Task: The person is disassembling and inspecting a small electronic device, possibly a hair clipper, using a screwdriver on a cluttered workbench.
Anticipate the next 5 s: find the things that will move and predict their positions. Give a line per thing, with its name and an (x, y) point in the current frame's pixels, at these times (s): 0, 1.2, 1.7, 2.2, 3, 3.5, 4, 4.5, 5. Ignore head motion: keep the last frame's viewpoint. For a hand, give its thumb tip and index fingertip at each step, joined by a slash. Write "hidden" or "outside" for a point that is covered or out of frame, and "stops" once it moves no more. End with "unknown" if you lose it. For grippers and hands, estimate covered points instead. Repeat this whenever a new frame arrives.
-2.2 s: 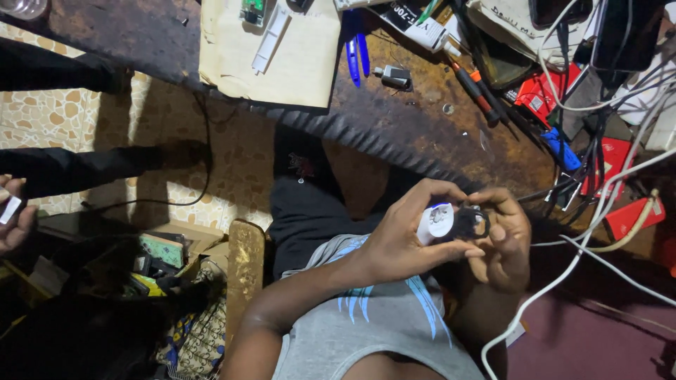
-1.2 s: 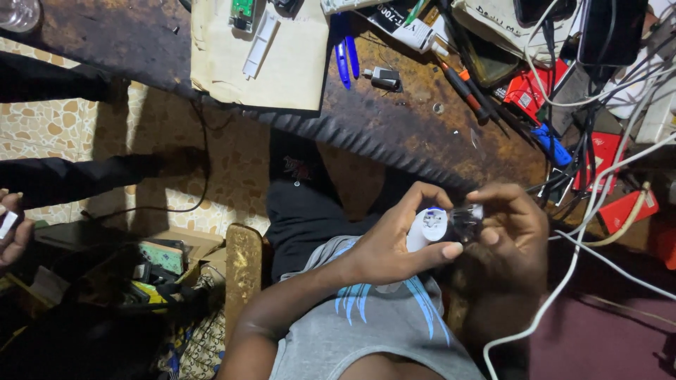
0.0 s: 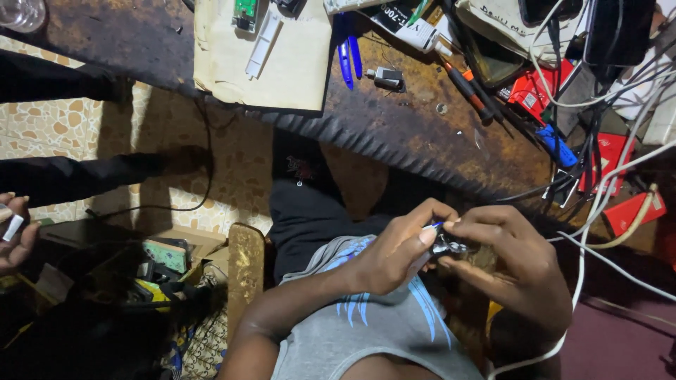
white and blue hair clipper body: (416, 258) (427, 255) (437, 265) (426, 270) (430, 275) (432, 281) (447, 281) (429, 292) (422, 283)
black clipper head with metal blade: (449, 245) (458, 257) (467, 267) (450, 272) (462, 270) (482, 266) (473, 278) (472, 269) (463, 259)
left hand: (434, 229)/(457, 229) (435, 250)/(458, 239) (445, 256)/(466, 254) (437, 248)/(466, 260) (443, 237)/(467, 255) (444, 248)/(477, 255) (452, 265)/(478, 266) (461, 252)/(479, 259) (447, 232)/(474, 253)
right hand: (447, 262)/(451, 224) (458, 270)/(456, 241) (459, 286)/(466, 246) (448, 279)/(458, 250) (458, 291)/(469, 248) (474, 290)/(488, 245) (473, 301)/(483, 258) (459, 290)/(478, 247) (458, 280)/(471, 236)

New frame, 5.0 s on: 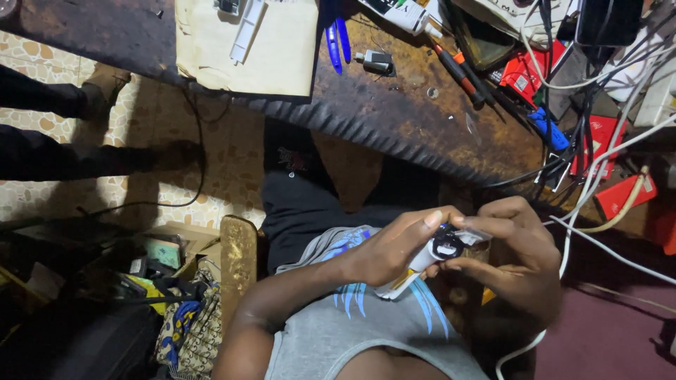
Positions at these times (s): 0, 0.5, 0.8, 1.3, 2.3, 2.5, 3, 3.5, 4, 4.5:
white and blue hair clipper body: (414, 266) (420, 249) (424, 261) (419, 250) (434, 264) (437, 257) (433, 254) (431, 258) stops
black clipper head with metal blade: (455, 242) (456, 243) (457, 255) (451, 248) (465, 271) (467, 260) (466, 260) (478, 261) stops
left hand: (438, 214)/(466, 235) (438, 262)/(455, 241) (449, 270)/(461, 251) (445, 256)/(458, 252) (454, 281)/(461, 244) (459, 274)/(455, 235) (447, 272)/(445, 225) (458, 280)/(448, 220) (455, 281)/(446, 230) (452, 278)/(442, 232)
right hand: (450, 264)/(463, 219) (450, 260)/(452, 214) (444, 271)/(456, 233) (452, 266)/(455, 231) (455, 290)/(484, 248) (466, 279)/(473, 242) (455, 273)/(463, 240) (460, 273)/(473, 241) (468, 280)/(468, 245) (484, 274)/(466, 243)

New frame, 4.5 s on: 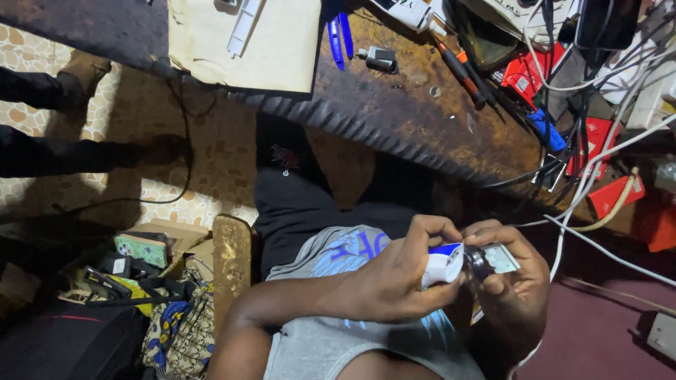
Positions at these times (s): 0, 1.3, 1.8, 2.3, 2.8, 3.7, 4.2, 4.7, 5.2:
white and blue hair clipper body: (438, 266) (440, 272) (447, 257) (445, 260) (436, 267) (433, 268) (441, 283) (400, 298) (399, 297)
black clipper head with metal blade: (489, 261) (496, 277) (490, 254) (481, 266) (500, 256) (485, 274) (493, 292) (472, 280) (477, 287)
left hand: (461, 282)/(450, 235) (460, 284)/(462, 241) (454, 280)/(455, 229) (453, 283)/(450, 233) (460, 277)/(460, 237) (441, 285)/(455, 245) (445, 305)/(465, 263) (436, 303)/(462, 265) (444, 311)/(466, 275)
right hand: (496, 279)/(473, 246) (497, 299)/(481, 260) (496, 270)/(476, 237) (471, 282)/(471, 245) (507, 273)/(482, 243) (483, 294)/(477, 255) (487, 314)/(483, 271) (466, 299)/(461, 259) (482, 304)/(463, 268)

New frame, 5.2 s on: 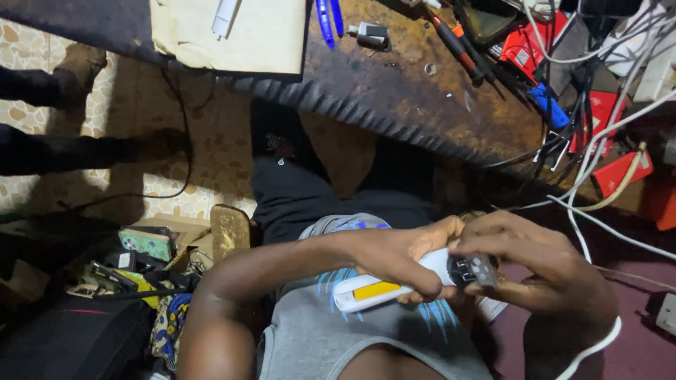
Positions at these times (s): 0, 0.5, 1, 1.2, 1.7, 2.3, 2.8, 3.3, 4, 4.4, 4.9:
white and blue hair clipper body: (393, 282) (401, 277) (418, 274) (424, 271) (444, 277) (432, 277) (432, 285) (431, 277) (437, 286) (449, 283) (450, 282)
black clipper head with metal blade: (471, 269) (466, 267) (460, 270) (460, 271) (464, 280) (460, 285) (457, 293) (453, 286) (469, 286) (472, 290) (477, 290)
left hand: (438, 294)/(461, 257) (460, 295)/(479, 273) (466, 300)/(488, 267) (468, 299)/(492, 256) (461, 251)/(474, 263) (457, 295)/(477, 265) (446, 301)/(480, 272) (446, 295)/(480, 266) (459, 266)/(485, 266) (468, 268)/(490, 270) (475, 291)/(488, 274)
right hand: (477, 286)/(458, 250) (480, 295)/(465, 247) (471, 283)/(474, 250) (476, 286)/(481, 239) (457, 292)/(467, 257) (455, 310)/(464, 260) (465, 306)/(481, 276) (460, 289)/(458, 280) (464, 298)/(469, 284) (468, 308)/(469, 287) (469, 305)/(478, 283)

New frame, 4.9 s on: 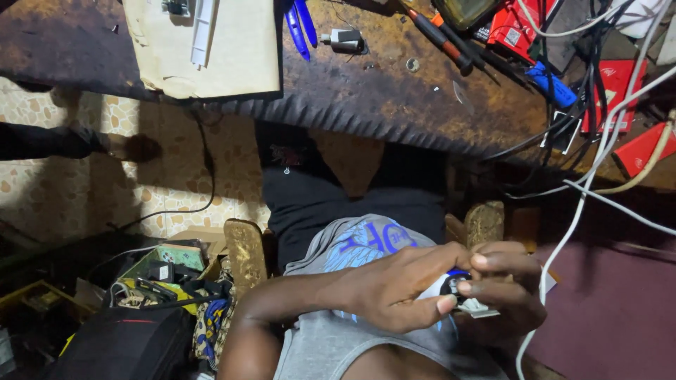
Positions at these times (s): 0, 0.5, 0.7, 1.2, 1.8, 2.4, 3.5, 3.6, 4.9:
white and blue hair clipper body: (432, 290) (413, 292) (413, 296) (420, 297) (423, 295) (419, 293) (414, 288) (415, 290) (413, 300)
black clipper head with metal blade: (466, 296) (457, 260) (453, 249) (462, 236) (470, 244) (471, 251) (466, 255) (466, 255) (473, 258)
left hand: (452, 302)/(476, 279) (441, 236)/(469, 250) (442, 229)/(459, 245) (444, 222)/(451, 239) (449, 225)/(475, 234) (448, 225)/(477, 234) (449, 229)/(461, 260) (447, 229)/(456, 262) (445, 233)/(472, 255)
right hand: (457, 312)/(469, 288) (454, 280)/(457, 259) (465, 263)/(463, 257) (472, 248)/(466, 247) (477, 261)/(467, 233) (470, 262)/(475, 243) (463, 272)/(474, 250) (463, 274)/(471, 248) (467, 280)/(475, 255)

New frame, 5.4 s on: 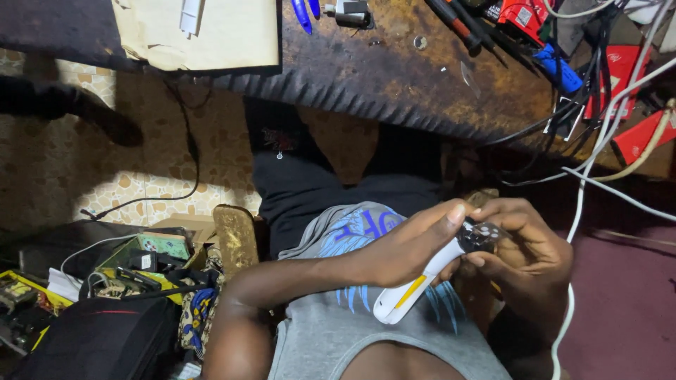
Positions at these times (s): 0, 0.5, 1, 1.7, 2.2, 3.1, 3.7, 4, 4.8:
white and blue hair clipper body: (420, 278) (412, 269) (410, 267) (418, 281) (418, 283) (449, 292) (450, 307) (436, 291) (430, 205)
black clipper head with metal blade: (478, 236) (473, 233) (469, 236) (476, 237) (478, 246) (505, 310) (508, 325) (500, 297) (514, 241)
left hand: (458, 212)/(476, 237) (452, 203)/(457, 235) (456, 204)/(450, 234) (467, 209)/(500, 208) (469, 216)/(465, 246) (390, 348)/(504, 235) outside/(503, 267) outside/(474, 247) (418, 214)/(462, 185)
right hand: (474, 255)/(483, 228) (462, 246)/(473, 225) (454, 249)/(467, 223) (471, 258)/(472, 233) (466, 265)/(478, 242) (492, 324)/(500, 298) (502, 335)/(514, 314) (489, 309)/(508, 288) (493, 244)/(519, 239)

